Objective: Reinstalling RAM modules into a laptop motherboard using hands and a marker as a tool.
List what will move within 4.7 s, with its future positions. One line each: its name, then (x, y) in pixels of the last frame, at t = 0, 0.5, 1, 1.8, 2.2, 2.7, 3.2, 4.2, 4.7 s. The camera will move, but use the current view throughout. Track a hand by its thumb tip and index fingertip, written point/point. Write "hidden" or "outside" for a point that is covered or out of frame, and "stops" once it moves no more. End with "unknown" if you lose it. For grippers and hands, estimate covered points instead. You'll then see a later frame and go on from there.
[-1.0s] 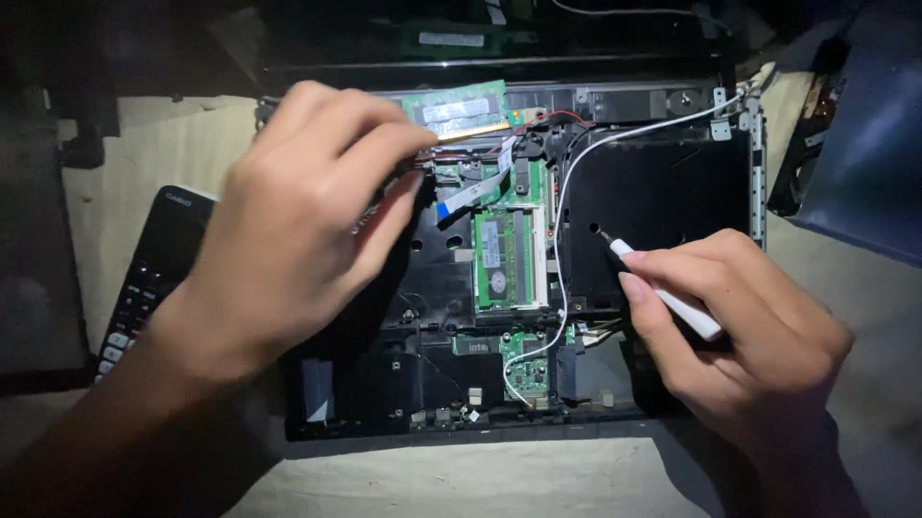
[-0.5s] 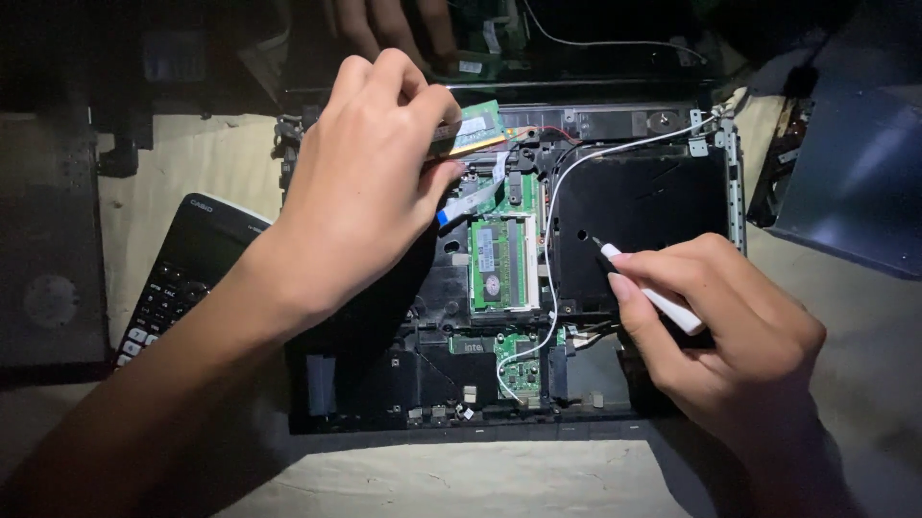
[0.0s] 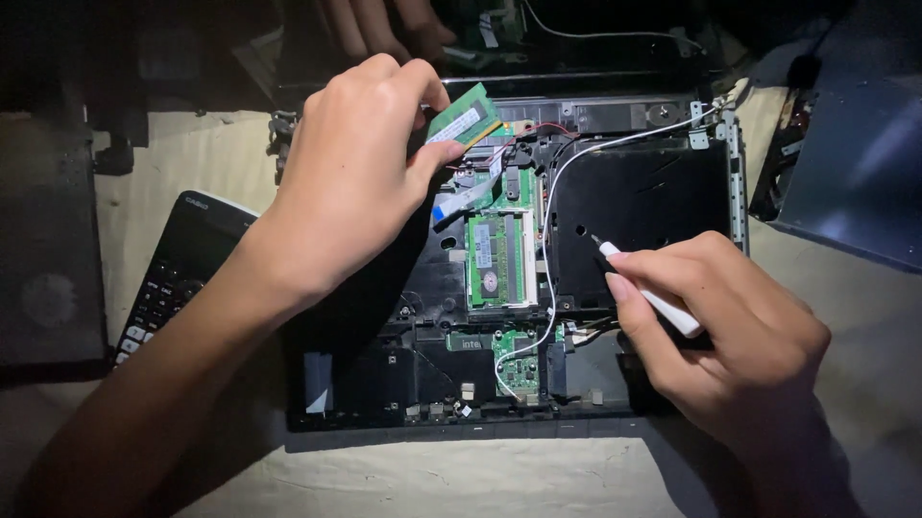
green RAM module with white label: (460, 125) (488, 107) (575, 333) (566, 317) (497, 263) (504, 264) (503, 266) (508, 267) (513, 264)
white marker-like screwdriver: (648, 286) (647, 286) (664, 307) (645, 304) (689, 283) (677, 290) (680, 294) (676, 292) (675, 287)
white ribbon cable with blue tip: (473, 196) (473, 196) (473, 196) (473, 196) (473, 196) (473, 196) (473, 196) (473, 196) (493, 204)
left hand: (458, 151)/(436, 117) (486, 126)/(474, 123) (560, 387)/(554, 339) (549, 323)/(541, 332) (491, 267)/(486, 293) (493, 261)/(483, 302) (489, 264)/(465, 314) (497, 268)/(468, 280) (497, 275)/(474, 281)
right hand: (617, 267)/(614, 263) (613, 268)/(614, 261) (642, 315)/(605, 302) (585, 333)/(598, 319) (659, 299)/(641, 292) (659, 311)/(632, 307) (661, 311)/(636, 312) (657, 307)/(632, 311) (656, 306)/(630, 307)

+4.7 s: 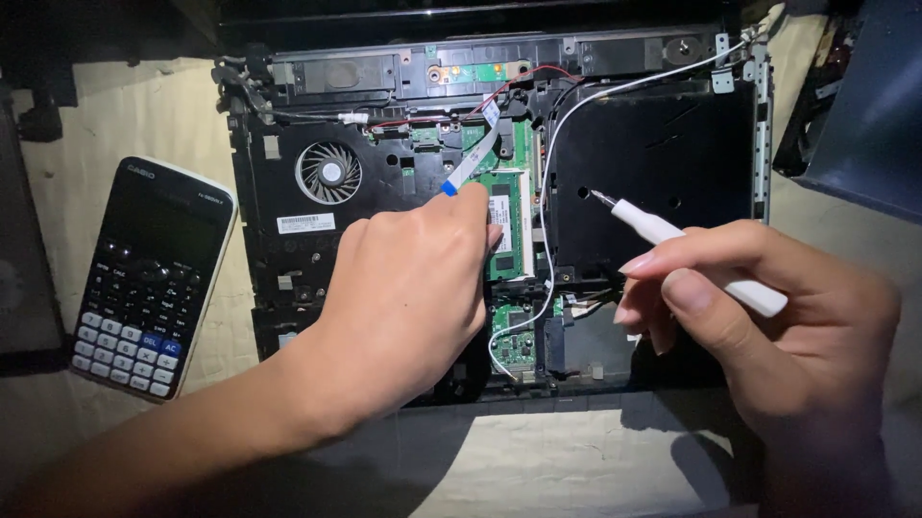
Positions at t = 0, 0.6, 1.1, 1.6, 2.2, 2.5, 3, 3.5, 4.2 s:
white marker-like screwdriver: (690, 249) (707, 259) (707, 282) (692, 300) (676, 309) (672, 312) (667, 301) (670, 255) (667, 251)
white ribbon cable with blue tip: (477, 155) (450, 137) (452, 130) (451, 131) (431, 105) (438, 119) (429, 128) (436, 127) (457, 137)
left hand: (485, 238)/(459, 245) (497, 229)/(426, 228) (496, 226)/(424, 226) (495, 230)/(422, 221) (501, 232)/(423, 191) (491, 227)/(427, 193) (460, 216)/(409, 219) (492, 267)/(418, 223) (492, 280)/(420, 217)
right hand: (667, 273)/(636, 272) (741, 263)/(655, 234) (833, 256)/(644, 257) (706, 284)/(646, 298) (693, 293)/(638, 303) (686, 301)/(632, 309) (656, 279)/(638, 305) (690, 222)/(639, 260) (682, 221)/(630, 245)

